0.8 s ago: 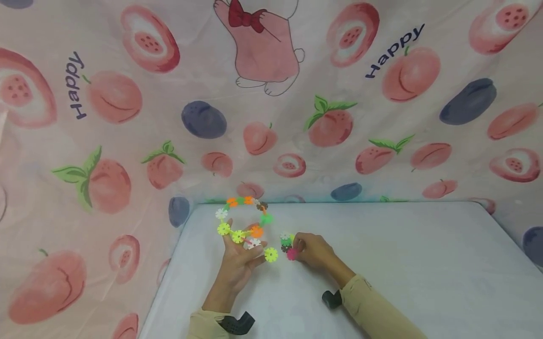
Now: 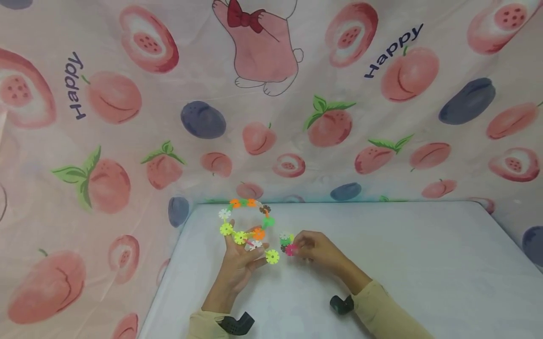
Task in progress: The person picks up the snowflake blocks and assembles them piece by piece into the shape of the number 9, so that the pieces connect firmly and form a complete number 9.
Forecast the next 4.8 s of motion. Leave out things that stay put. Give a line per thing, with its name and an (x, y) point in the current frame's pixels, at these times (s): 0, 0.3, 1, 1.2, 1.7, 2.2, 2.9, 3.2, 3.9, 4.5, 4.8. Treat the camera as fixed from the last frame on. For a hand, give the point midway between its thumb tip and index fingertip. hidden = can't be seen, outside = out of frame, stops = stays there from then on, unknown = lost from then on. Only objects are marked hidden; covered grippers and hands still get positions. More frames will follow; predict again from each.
pink snowflake block: (290, 250) (287, 252) (284, 253) (284, 254) (284, 254) (284, 254) (286, 254) (286, 252) (283, 247) (277, 244) (274, 245)
left hand: (249, 233) (250, 233) (251, 235) (252, 235) (254, 236) (256, 235) (262, 234) (266, 235) (260, 229) (254, 231) (251, 228)
right hand: (295, 249) (291, 252) (286, 254) (286, 254) (287, 255) (286, 257) (289, 257) (290, 254) (290, 245) (290, 239) (288, 237)

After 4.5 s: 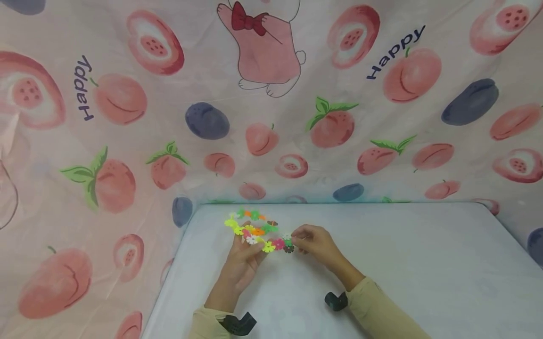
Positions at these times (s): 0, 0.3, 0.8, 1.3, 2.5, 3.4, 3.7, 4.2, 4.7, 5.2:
multicolored snowflake block assembly: (250, 232) (249, 232) (249, 232) (250, 232) (250, 233) (248, 231) (249, 233) (239, 231) stops
pink snowflake block: (279, 244) (276, 244) (275, 243) (276, 244) (275, 247) (279, 245) (279, 249) (269, 244) stops
white snowflake block: (288, 237) (288, 237) (288, 245) (290, 245) (288, 246) (287, 244) (287, 247) (279, 242) stops
left hand: (256, 230) (254, 228) (252, 227) (253, 227) (253, 229) (257, 230) (257, 230) (247, 228) stops

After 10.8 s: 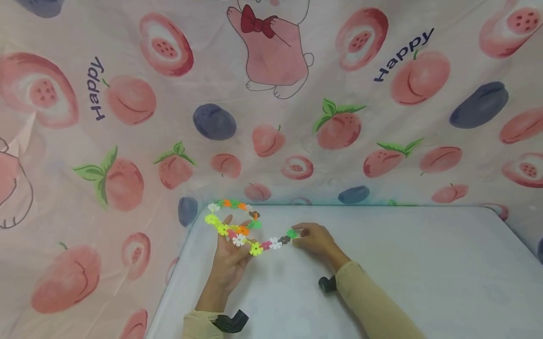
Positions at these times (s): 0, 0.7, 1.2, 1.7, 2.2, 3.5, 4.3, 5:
neon yellow snowflake block: (297, 239) (298, 239) (301, 241) (301, 252) (298, 246) (293, 241) stops
right hand: (294, 234) (295, 238) (301, 242) (300, 247) (300, 244) (296, 240) stops

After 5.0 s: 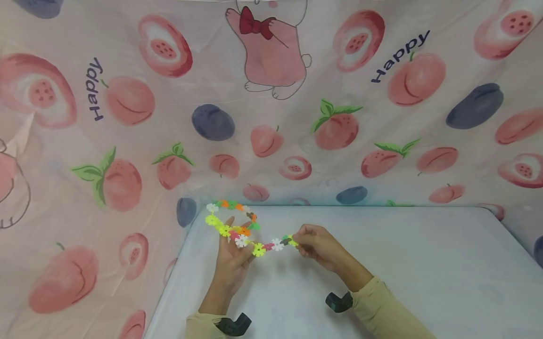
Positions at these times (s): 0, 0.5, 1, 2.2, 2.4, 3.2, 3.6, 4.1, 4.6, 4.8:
multicolored snowflake block assembly: (237, 233) (234, 232) (230, 232) (222, 232) (223, 232) (222, 233) (223, 233) stops
pink snowflake block: (268, 247) (265, 248) (262, 248) (255, 245) (255, 246) (254, 247) (254, 247) stops
white snowflake block: (277, 244) (274, 247) (270, 247) stops
dark gray snowflake block: (286, 241) (282, 245) (278, 245) stops
neon yellow snowflake block: (294, 241) (290, 244) (287, 243) (281, 240) (282, 241) (281, 241) (282, 242) stops
left hand: (244, 229) (241, 230) (238, 230) (230, 228) (230, 228) (230, 230) (231, 230) stops

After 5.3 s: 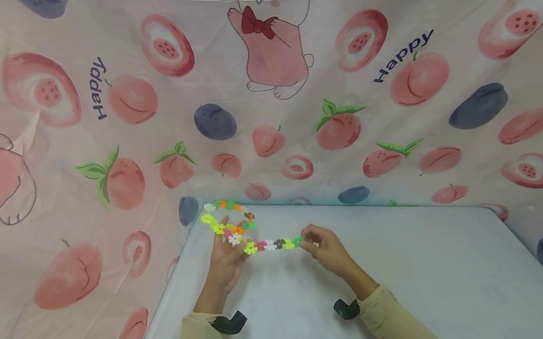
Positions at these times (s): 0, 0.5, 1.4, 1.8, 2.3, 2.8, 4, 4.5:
multicolored snowflake block assembly: (230, 231) (231, 230) (233, 232) (243, 230) (271, 224) (292, 229) (323, 249) (333, 253)
pink snowflake block: (260, 246) (261, 246) (264, 249) (271, 257) (280, 265) (290, 271) hidden hidden
white snowflake block: (270, 245) (271, 245) (273, 247) (277, 259) hidden hidden hidden hidden
dark gray snowflake block: (280, 244) (280, 242) (283, 245) (283, 261) (282, 269) (286, 276) hidden hidden
neon yellow snowflake block: (289, 244) (289, 240) (292, 244) (290, 263) (283, 272) (283, 279) hidden (279, 277)
green snowflake block: (298, 241) (299, 237) (301, 241) (297, 264) (285, 274) (281, 281) hidden (272, 280)
left hand: (238, 228) (239, 227) (241, 229) (251, 229) (278, 234) (298, 242) (321, 257) (333, 262)
right hand: (301, 242) (301, 238) (304, 244) (312, 246) (320, 234) (325, 208) (347, 204) (354, 207)

